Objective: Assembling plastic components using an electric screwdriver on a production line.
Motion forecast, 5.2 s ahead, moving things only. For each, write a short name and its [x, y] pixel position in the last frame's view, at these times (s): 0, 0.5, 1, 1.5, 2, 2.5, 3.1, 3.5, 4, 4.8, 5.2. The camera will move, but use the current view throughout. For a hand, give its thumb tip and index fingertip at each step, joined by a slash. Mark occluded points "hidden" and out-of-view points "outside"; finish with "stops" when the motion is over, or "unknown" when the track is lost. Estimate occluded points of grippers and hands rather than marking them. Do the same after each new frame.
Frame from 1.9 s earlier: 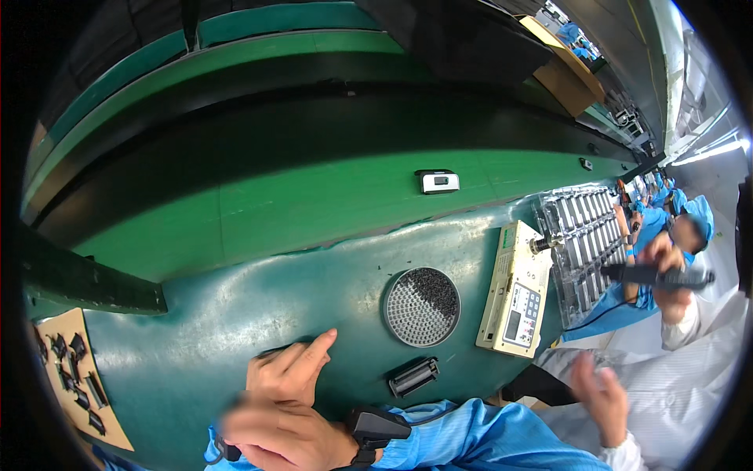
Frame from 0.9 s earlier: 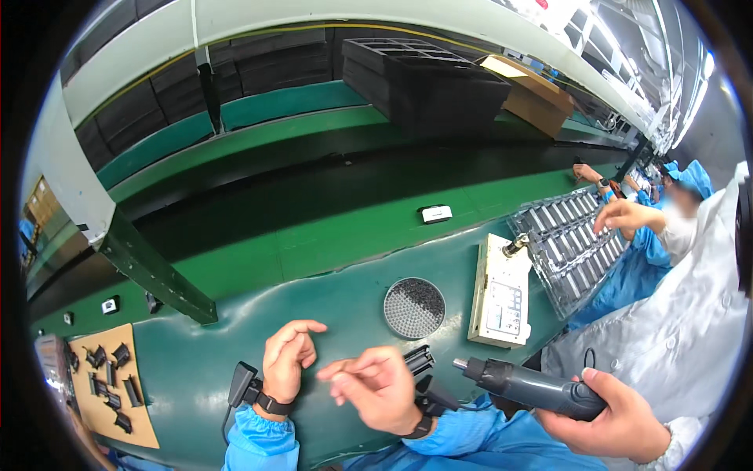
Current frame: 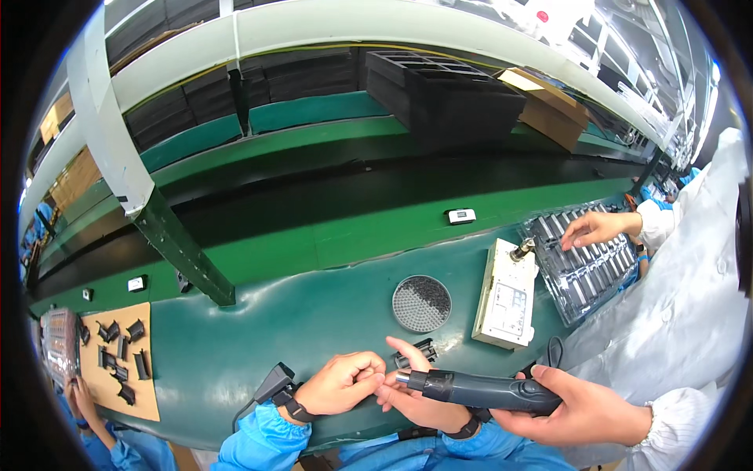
black electric screwdriver: [482, 391] [380, 400] [320, 353] [297, 344] [284, 346] [289, 345] [288, 343] [286, 344] [286, 347] [260, 336] [250, 331]
thin metal screwdriver bit: hidden hidden [292, 335] [273, 333] [271, 332] [278, 332] [280, 331] [282, 332] [282, 335] [285, 319] [278, 312]
left hand: [380, 377]/[380, 377] [326, 336]/[330, 342] [282, 326]/[290, 327] [266, 335]/[271, 329] [266, 334]/[271, 329] [272, 330]/[276, 326] [273, 330]/[280, 327] [275, 331]/[279, 328] [277, 335]/[283, 332] [279, 334]/[304, 327] [271, 329]/[294, 325]
right hand: [384, 395]/[418, 324] [390, 420]/[412, 383] [386, 361]/[371, 339] [361, 348]/[329, 340] [345, 353]/[314, 346] [347, 353]/[316, 349] [346, 349]/[317, 348] [344, 350]/[315, 349] [348, 353]/[318, 350] [335, 358]/[304, 361] [311, 381]/[323, 348]

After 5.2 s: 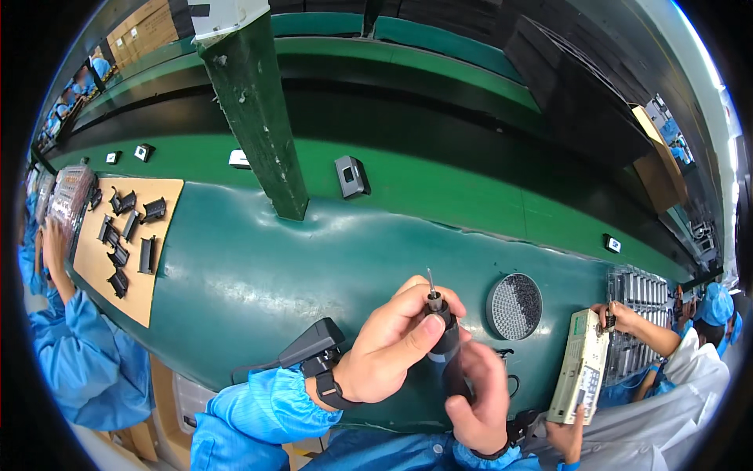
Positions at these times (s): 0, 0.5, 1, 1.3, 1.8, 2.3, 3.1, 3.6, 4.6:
black electric screwdriver: [447, 347] [433, 360] [414, 366] [411, 370] [412, 371] [408, 377] [412, 383] [416, 377] [529, 416]
thin metal screwdriver bit: [431, 280] [437, 289] [410, 302] [406, 306] hidden hidden hidden hidden [477, 393]
left hand: [437, 320]/[457, 312] [421, 318]/[443, 313] [394, 328]/[421, 318] [401, 326]/[420, 322] [395, 336]/[424, 320] [391, 330]/[432, 308] [395, 340]/[441, 306] [408, 332]/[451, 307] [513, 422]/[541, 400]
right hand: [450, 403]/[468, 350] [431, 398]/[426, 365] [402, 404]/[420, 368] [520, 388]/[531, 327] [405, 323]/[397, 312] [402, 321]/[396, 323] [408, 331]/[399, 338] [422, 334]/[414, 326] [530, 411]/[493, 394]

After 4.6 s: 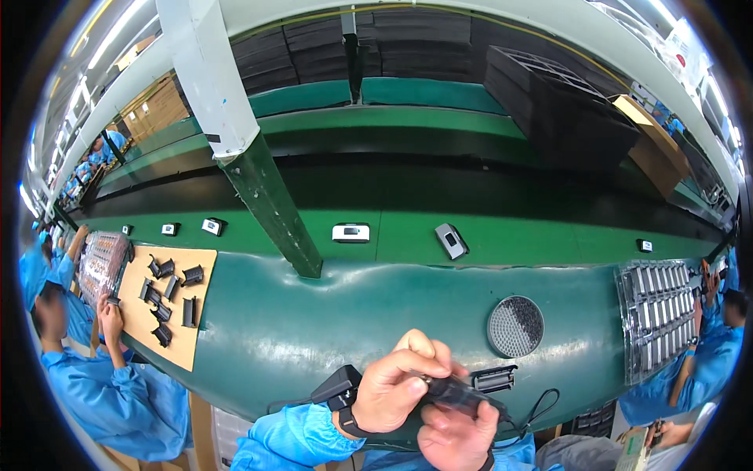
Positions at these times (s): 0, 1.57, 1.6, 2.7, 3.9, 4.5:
black electric screwdriver: [464, 397] [588, 374] [589, 374] [635, 315] [557, 304] [557, 307]
thin metal screwdriver bit: [416, 376] [512, 375] [507, 376] [577, 335] [521, 302] hidden
left hand: [421, 385]/[444, 373] [502, 386]/[529, 356] [503, 385]/[526, 356] [510, 382]/[521, 355] [493, 350]/[500, 329] [492, 354]/[499, 332]
right hand: [485, 401]/[448, 386] [585, 380]/[599, 358] [585, 380]/[599, 358] [663, 328]/[642, 280] [565, 312]/[569, 292] [560, 313]/[564, 296]

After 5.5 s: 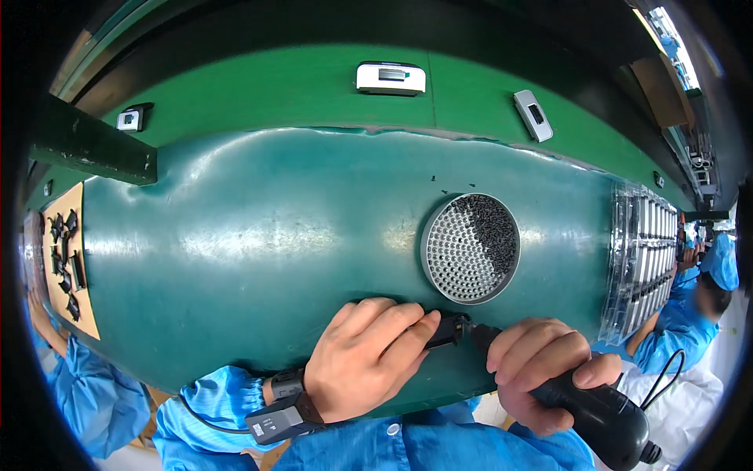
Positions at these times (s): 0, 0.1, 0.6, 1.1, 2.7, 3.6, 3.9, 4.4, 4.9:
black electric screwdriver: [567, 389] [563, 387] [566, 402] [604, 331] [591, 340] [464, 449] [444, 442] [429, 456] [578, 398]
thin metal screwdriver bit: [466, 326] [461, 326] [479, 306] [496, 285] hidden hidden hidden hidden hidden
black and silver plastic housing: [429, 331] [426, 331] [435, 331] [437, 325] [417, 348] [400, 351] [395, 352] [394, 352] [411, 358]
left hand: [415, 355]/[433, 320] [412, 356]/[430, 320] [419, 360]/[436, 322] [423, 359]/[431, 306] [399, 380]/[408, 334] [374, 377]/[385, 346] [369, 375]/[378, 344] [368, 376]/[375, 345] [383, 385]/[393, 349]
right hand: [552, 439]/[592, 376] [548, 435]/[587, 371] [520, 443]/[567, 381] [625, 377]/[641, 310] [599, 361]/[600, 282] outside/[495, 470] outside/[463, 440] outside/[426, 461] outside/[625, 370]

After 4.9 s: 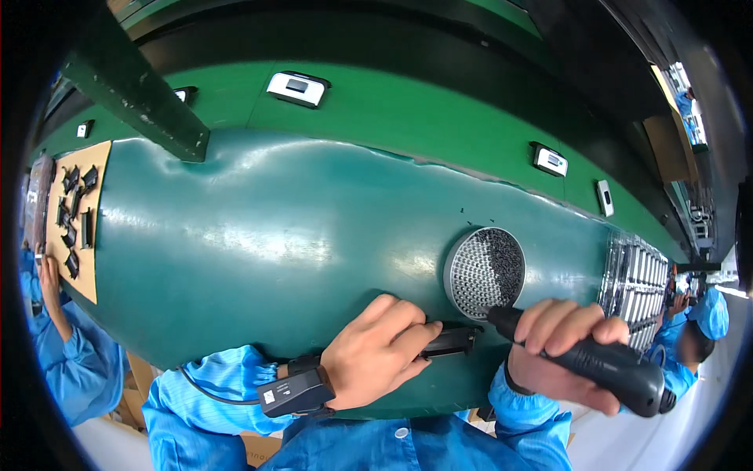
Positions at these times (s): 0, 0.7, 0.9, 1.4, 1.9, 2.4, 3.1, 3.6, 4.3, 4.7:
black electric screwdriver: [581, 354] [580, 321] [574, 316] [502, 405] [483, 401] [526, 439] [651, 318] [664, 326] [704, 330] [702, 351]
thin metal screwdriver bit: hidden hidden hidden hidden hidden hidden [581, 311] [595, 337] [680, 347] [666, 357]
black and silver plastic housing: [447, 341] [447, 339] [442, 340] [442, 339] [439, 341] [446, 343] [459, 377] [465, 377] [561, 149] [561, 149]
black and silver plastic housing: [298, 88] [298, 88] [298, 88] [298, 88] [298, 88] [298, 88] [298, 88] [298, 88] [415, 89] [473, 98]
left hand: [419, 365]/[438, 330] [429, 355]/[445, 321] [420, 358]/[437, 323] [401, 362]/[422, 324] [398, 355]/[413, 325] [413, 376]/[436, 338] [458, 372]/[487, 381] [474, 389]/[510, 393] [617, 124]/[610, 87] [600, 132]/[598, 108]
right hand: [610, 424]/[611, 331] [602, 386]/[597, 286] [594, 385]/[586, 280] [464, 433]/[507, 393] [504, 469]/[491, 382] outside/[505, 418] [679, 347]/[679, 290] [692, 343]/[690, 293] [713, 344]/[708, 310] [706, 381]/[707, 324]

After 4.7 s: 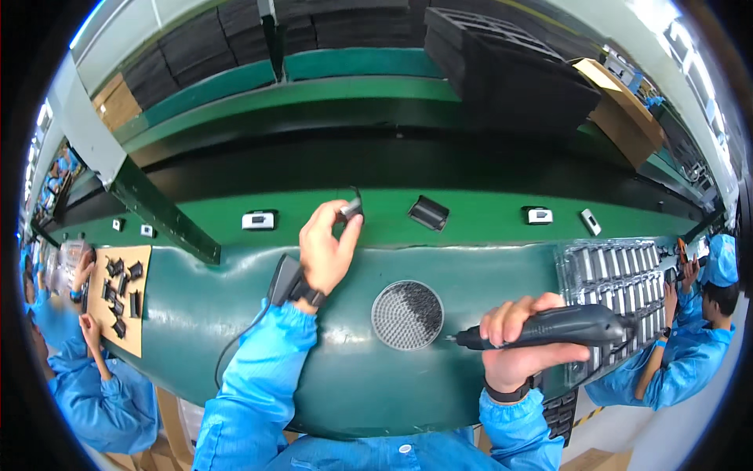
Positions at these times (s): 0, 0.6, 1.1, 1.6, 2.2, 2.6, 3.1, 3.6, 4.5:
black electric screwdriver: [545, 330] [396, 308] [393, 298] [395, 298] [402, 304] [473, 279] [482, 261] [446, 297] [431, 302]
thin metal screwdriver bit: [448, 338] hidden hidden hidden hidden hidden hidden [391, 298] [387, 298]
black and silver plastic housing: [349, 210] [363, 350] [365, 348] [366, 349] [372, 352] [410, 330] [397, 328] stops
round perforated screw tray: [407, 314] [407, 314] [407, 314] [407, 314] [407, 314] [444, 297] stops
left hand: [357, 218]/[348, 208] [340, 352]/[345, 339] [340, 345]/[347, 331] [343, 346]/[349, 332] [353, 351]/[359, 335] [395, 341]/[403, 321] [383, 333]/[390, 313] [374, 325]/[379, 310] [376, 326]/[380, 312]
right hand: [591, 360]/[538, 302] [407, 347]/[394, 289] [406, 329]/[392, 280] [410, 327]/[395, 279] [417, 339]/[400, 284] [490, 309]/[461, 259] [505, 285]/[472, 244] [476, 315]/[451, 277] [449, 321]/[432, 289]

